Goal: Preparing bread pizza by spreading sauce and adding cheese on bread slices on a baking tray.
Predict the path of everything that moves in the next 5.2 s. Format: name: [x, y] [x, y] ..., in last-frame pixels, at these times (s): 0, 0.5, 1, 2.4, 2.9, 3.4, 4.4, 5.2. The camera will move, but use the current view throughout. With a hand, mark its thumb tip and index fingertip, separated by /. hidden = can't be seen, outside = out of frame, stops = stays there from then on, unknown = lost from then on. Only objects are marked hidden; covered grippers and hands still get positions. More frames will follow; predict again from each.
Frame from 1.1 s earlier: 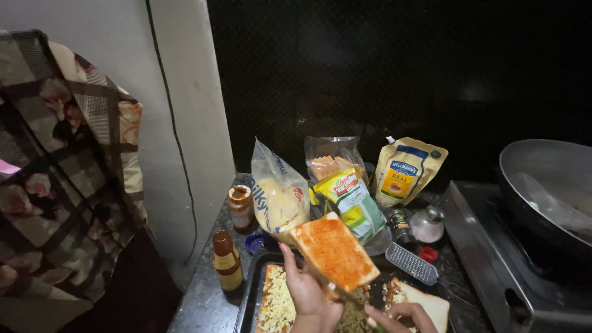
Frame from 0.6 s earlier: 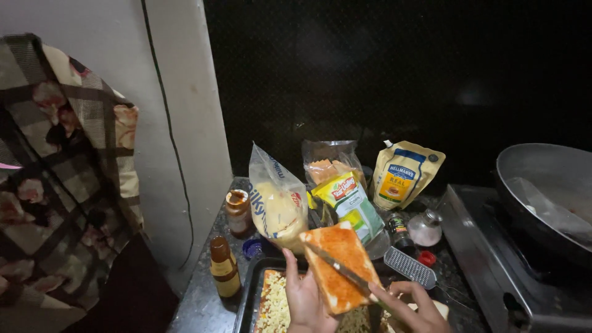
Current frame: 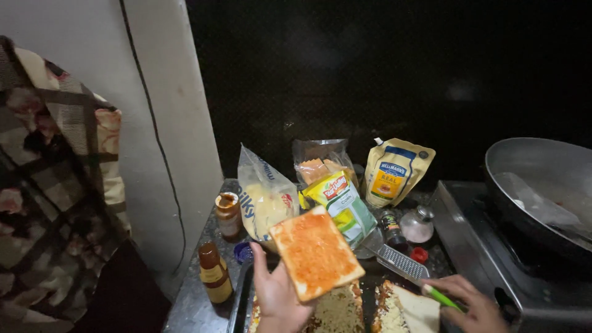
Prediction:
sauce-covered bread slice: [315, 253] [342, 276] [374, 259] [382, 275] stops
green-handled knife: [430, 290] [387, 275] hidden [342, 273] stops
round glass salt shaker: [416, 227] [416, 227] [416, 227] [391, 229] [366, 299] [367, 296] [318, 296] [293, 302]
silver salt shaker cap: [424, 214] [424, 214] [424, 214] [397, 225] [398, 284] [406, 294] [364, 305] outside
left hand: [251, 246]/[311, 231] [289, 245]/[339, 246] [338, 233]/[372, 236] [366, 238]/[357, 229] [354, 276]/[360, 270] [395, 321]/[357, 266] [324, 316]/[314, 267] [276, 305]/[294, 277]
right hand: [440, 308]/[423, 283] [397, 287]/[388, 268] [402, 251]/[389, 250] [414, 214]/[425, 220] [383, 272]/[390, 273] [411, 268]/[405, 282] [378, 307]/[363, 286] outside

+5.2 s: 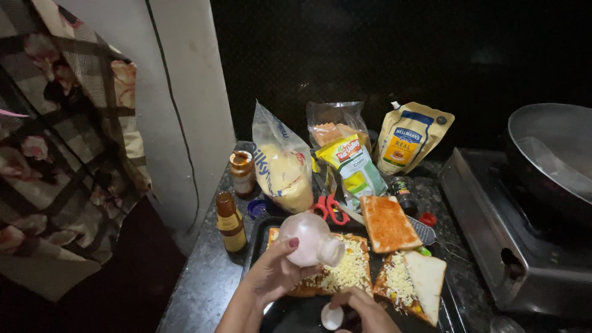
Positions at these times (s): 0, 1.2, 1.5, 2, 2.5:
round glass salt shaker: [308, 240] [325, 252] [330, 252] stops
silver salt shaker cap: [332, 316] [353, 283] stops
left hand: [293, 240]/[308, 221] [333, 278]/[321, 219] [342, 280]/[326, 217] [343, 278]/[323, 220] [344, 276]/[320, 225]
right hand: [335, 328]/[335, 304] [343, 295]/[350, 264] stops

